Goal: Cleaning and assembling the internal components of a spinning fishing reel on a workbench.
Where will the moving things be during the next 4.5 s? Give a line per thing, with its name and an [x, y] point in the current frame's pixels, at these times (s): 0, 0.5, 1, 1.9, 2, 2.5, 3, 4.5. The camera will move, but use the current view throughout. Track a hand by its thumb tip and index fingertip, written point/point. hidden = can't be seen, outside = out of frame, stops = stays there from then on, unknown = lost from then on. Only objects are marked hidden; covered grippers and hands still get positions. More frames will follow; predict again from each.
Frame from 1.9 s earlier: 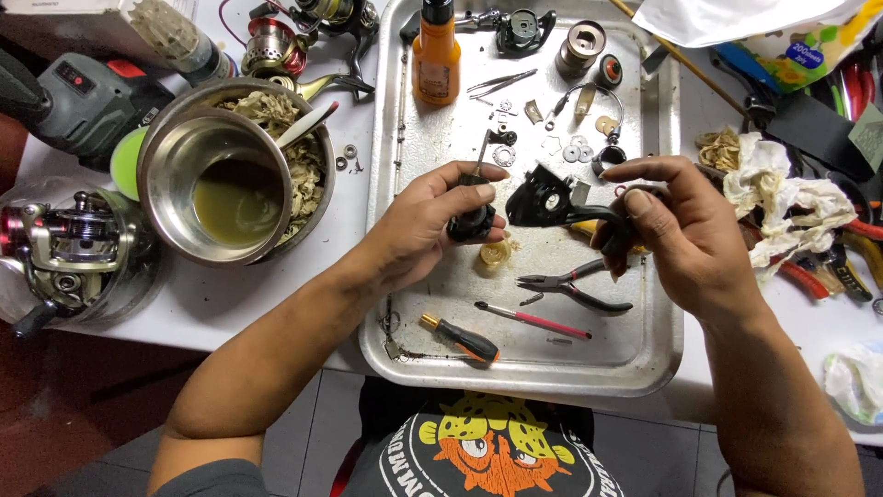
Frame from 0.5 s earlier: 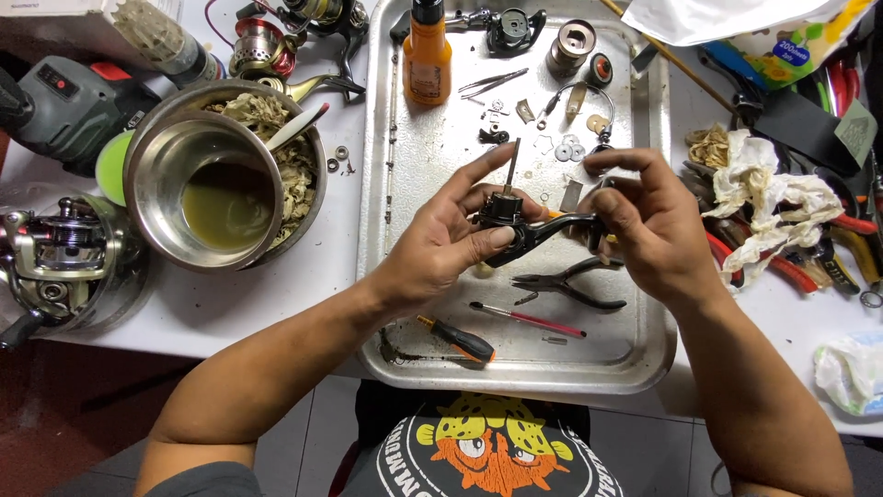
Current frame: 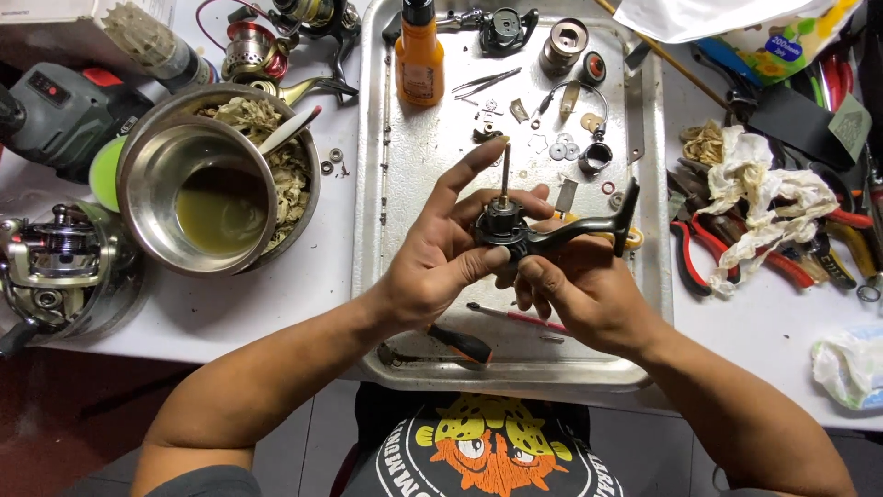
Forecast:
black reel body with metal shaft: [501, 228] [513, 234] [523, 214] [529, 239] [529, 238] [525, 243] [498, 203] [442, 158]
black reel side cover with mounting foot: [537, 240] [550, 240] [556, 228] [536, 266] [535, 267] [530, 265] [520, 234] [442, 201]
left hand: [502, 246]/[490, 140] [516, 263]/[518, 216] [517, 247]/[526, 208] [520, 251]/[530, 218] [519, 253]/[529, 217] [528, 270]/[528, 213] [493, 218]/[495, 182] [429, 169]/[437, 168]
right hand: [527, 262]/[512, 273] [543, 261]/[539, 273] [534, 252]/[523, 276] [552, 256]/[542, 234] [553, 258]/[543, 234] [546, 273]/[544, 232] [540, 246]/[524, 230] [800, 195]/[792, 185]

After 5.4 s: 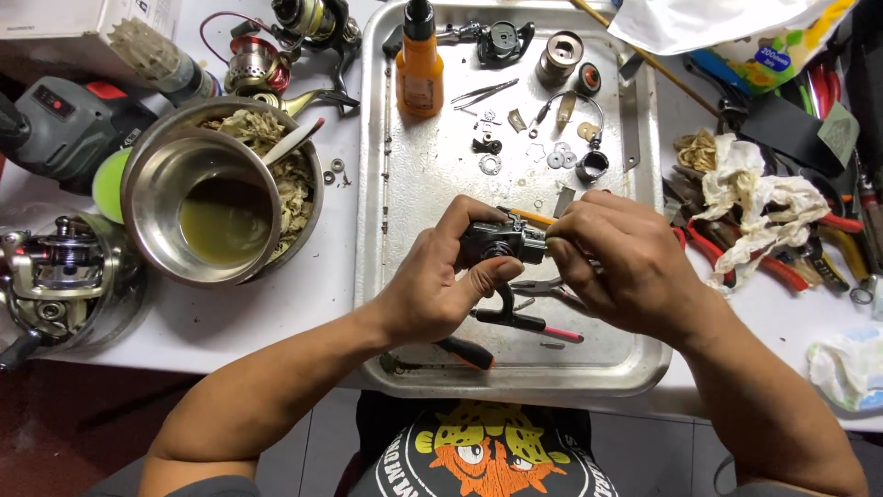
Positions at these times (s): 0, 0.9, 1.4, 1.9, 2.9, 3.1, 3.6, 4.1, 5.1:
black reel body with metal shaft: [502, 243] [510, 255] [510, 257] [510, 259] [509, 261] [510, 262] [502, 248] [460, 184] [447, 180]
black reel side cover with mounting foot: [502, 286] [522, 293] [531, 295] [534, 296] [534, 294] [535, 295] [519, 293] [498, 199] [474, 170]
left hand: [515, 268]/[504, 232] [524, 281]/[516, 234] [524, 285]/[516, 236] [525, 289]/[514, 238] [525, 293]/[516, 242] [524, 292]/[513, 241] [518, 274]/[505, 226] [480, 202]/[474, 167] [447, 170]/[474, 159]
right hand: [550, 242]/[555, 245] [559, 254]/[549, 259] [557, 262]/[554, 257] [561, 264]/[552, 260] [561, 265]/[554, 263] [561, 263]/[553, 258] [579, 255]/[563, 234] [541, 202]/[537, 167] [483, 197]/[524, 67]

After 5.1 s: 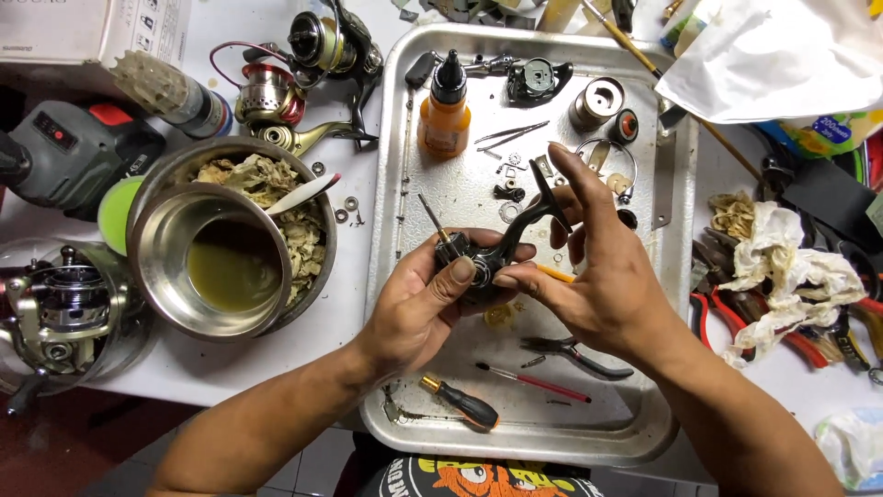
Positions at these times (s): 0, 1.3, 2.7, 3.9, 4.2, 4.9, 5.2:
black reel body with metal shaft: [466, 265] [363, 203] [331, 211] [418, 236] [414, 237] [444, 262] [446, 266]
black reel side cover with mounting foot: [497, 257] [396, 181] [355, 191] [443, 224] [440, 224] [470, 252] [472, 256]
yellow-handled screwdriver: [557, 275] [557, 275] [557, 275] [598, 320] [570, 319] [540, 325] [540, 325]
left hand: [468, 264]/[497, 241] [373, 228]/[378, 135] [316, 223]/[340, 141] [414, 246]/[431, 177] [412, 247]/[429, 177] [429, 270]/[463, 204] [431, 269]/[468, 206]
right hand: [503, 279]/[562, 150] [561, 246]/[553, 210] [680, 226]/[680, 223] [623, 333]/[649, 313] [585, 346]/[614, 328] [652, 335]/[660, 312] [651, 324]/[667, 319]

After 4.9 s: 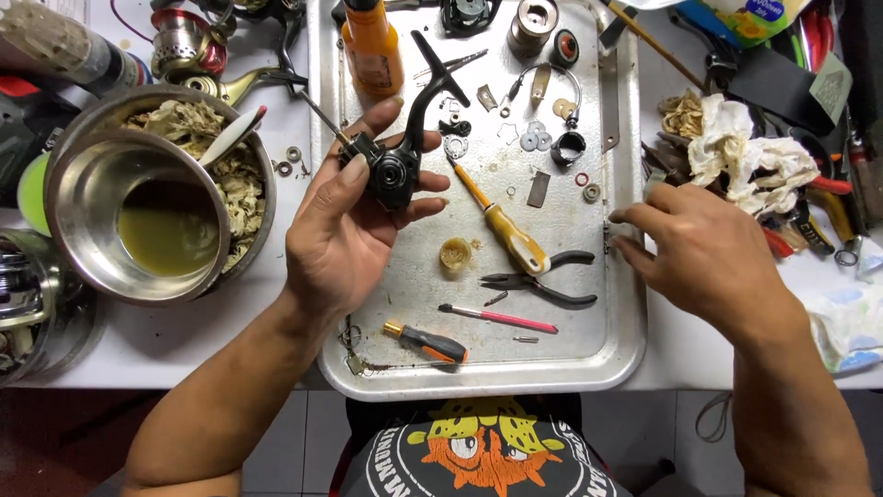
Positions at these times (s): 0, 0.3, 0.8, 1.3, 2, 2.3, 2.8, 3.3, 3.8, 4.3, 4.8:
black reel body with metal shaft: [381, 168] [384, 174] [395, 185] [398, 185] [405, 190] [410, 192] [424, 203] [427, 205] [427, 207] [429, 207] [426, 216]
black reel side cover with mounting foot: [407, 155] [410, 159] [421, 170] [424, 173] [430, 176] [436, 180] [452, 189] [454, 192] [454, 194] [457, 196] [458, 203]
left hand: [361, 169]/[395, 110] [364, 170]/[400, 112] [364, 172]/[420, 123] [368, 177]/[421, 127] [375, 177]/[426, 131] [395, 195]/[432, 135] [433, 228]/[444, 146] [436, 233]/[450, 155] [437, 233]/[451, 157] [436, 236]/[452, 159] [439, 247]/[451, 158]
right hand: [616, 243]/[622, 220] [615, 233]/[630, 226] [627, 214]/[626, 228] [617, 225]/[630, 218] [613, 212]/[623, 216] [598, 213]/[602, 207] [468, 202]/[467, 195] [477, 219]/[467, 205] [478, 218]/[469, 202] [478, 229]/[469, 211] [472, 226]/[472, 215]

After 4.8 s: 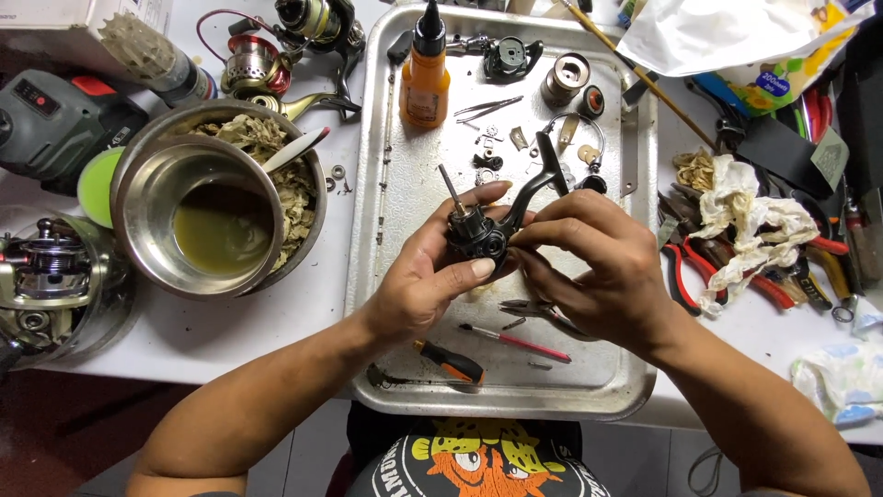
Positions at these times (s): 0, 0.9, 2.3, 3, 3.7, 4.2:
left hand: [488, 266]/[502, 188] [491, 270]/[508, 195] [487, 261]/[505, 193] [484, 256]/[502, 189] [470, 238]/[500, 184] [469, 239]/[496, 183]
right hand: [517, 250]/[518, 240] [522, 256]/[524, 238] [527, 241]/[519, 238] [553, 254]/[540, 214] [634, 282]/[638, 264] [633, 277]/[645, 272]

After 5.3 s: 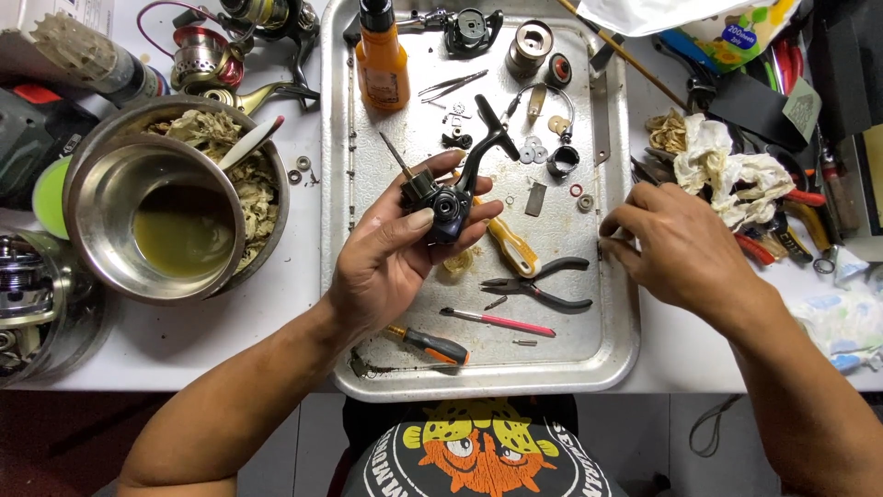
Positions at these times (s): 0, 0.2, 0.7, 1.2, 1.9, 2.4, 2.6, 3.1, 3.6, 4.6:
black reel body with metal shaft: [436, 204] [438, 204] [436, 203] [437, 203] [435, 204] [435, 204] [435, 202] [442, 207] [448, 218] [441, 210]
black reel side cover with mounting foot: [461, 193] [463, 193] [460, 192] [462, 192] [461, 193] [461, 191] [461, 191] [468, 196] [473, 206] [467, 197]
left hand: [427, 220]/[456, 159] [427, 220]/[456, 159] [428, 219]/[457, 160] [428, 219]/[456, 160] [429, 220]/[457, 161] [429, 217]/[456, 159] [429, 219]/[456, 160] [438, 240]/[464, 166] [464, 253]/[474, 176] [456, 248]/[467, 172]
right hand: [602, 245]/[610, 232] [602, 244]/[608, 230] [604, 251]/[616, 243] [602, 249]/[614, 237] [598, 248]/[612, 238] [574, 252]/[578, 233] [574, 252]/[580, 243] [566, 230]/[556, 212] [481, 242]/[478, 227] [455, 268]/[441, 228]

